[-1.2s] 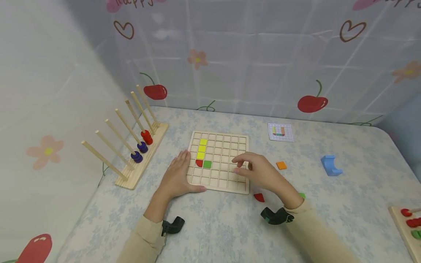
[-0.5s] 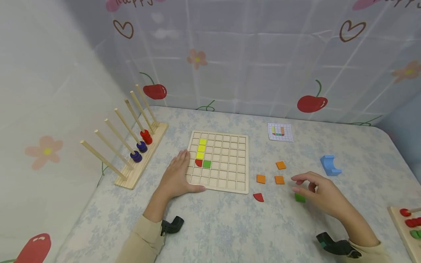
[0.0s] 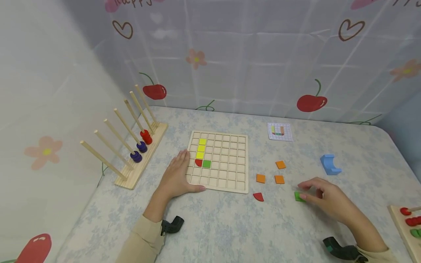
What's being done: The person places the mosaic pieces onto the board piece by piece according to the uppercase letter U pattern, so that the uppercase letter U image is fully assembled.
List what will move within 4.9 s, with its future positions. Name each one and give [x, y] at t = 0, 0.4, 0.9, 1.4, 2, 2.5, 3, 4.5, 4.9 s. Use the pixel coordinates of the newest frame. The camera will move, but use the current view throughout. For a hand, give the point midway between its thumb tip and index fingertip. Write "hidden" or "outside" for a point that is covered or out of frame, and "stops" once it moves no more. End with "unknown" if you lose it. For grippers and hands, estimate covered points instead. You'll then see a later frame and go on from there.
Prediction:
green square tile: [299, 197] [299, 196] [296, 191] [260, 173] [229, 164] [215, 162] stops
right hand: [299, 191] [298, 196] [295, 190] [261, 174] [229, 163] [216, 162] [215, 164] [260, 182] [264, 187]

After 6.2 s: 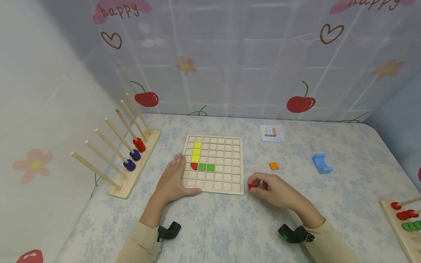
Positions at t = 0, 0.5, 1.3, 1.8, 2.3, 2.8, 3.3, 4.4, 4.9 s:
red quarter-circle tile: [253, 186] [238, 166] [231, 167] [232, 163] [229, 164] [224, 161] [218, 166] stops
right hand: [251, 189] [236, 170] [231, 168] [228, 167] [226, 169] [222, 163] [216, 167] [217, 171] [235, 162]

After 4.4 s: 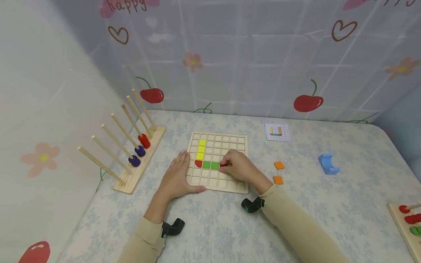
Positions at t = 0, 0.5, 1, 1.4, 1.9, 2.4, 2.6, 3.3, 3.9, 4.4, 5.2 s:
orange square tile: [279, 165] [279, 165] [279, 164] [278, 164] [280, 164] [261, 156] [245, 155] [224, 157] stops
right hand: [221, 169] [240, 160] [270, 163] [277, 164] [279, 166] [260, 157] [244, 155] [223, 157] [224, 160] [245, 163] [260, 179]

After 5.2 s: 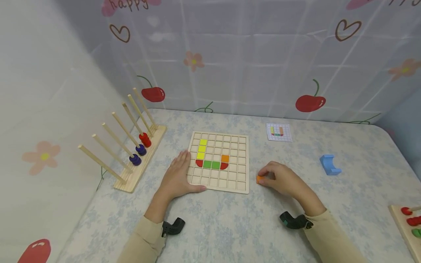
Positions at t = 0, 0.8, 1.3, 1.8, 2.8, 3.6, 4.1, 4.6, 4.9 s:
orange square tile: [260, 179] [250, 159] [232, 151] [226, 151] stops
right hand: [261, 180] [250, 160] [232, 150] [226, 150] [234, 152] [274, 168] [278, 176] [282, 182] [280, 180]

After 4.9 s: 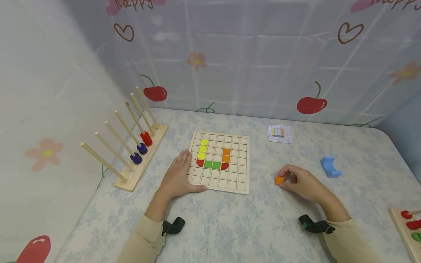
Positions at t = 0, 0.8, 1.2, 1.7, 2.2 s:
orange square tile: [280, 180] [246, 149] [232, 145] [228, 144] [227, 145]
right hand: [281, 181] [247, 149] [233, 144] [229, 143] [228, 143]

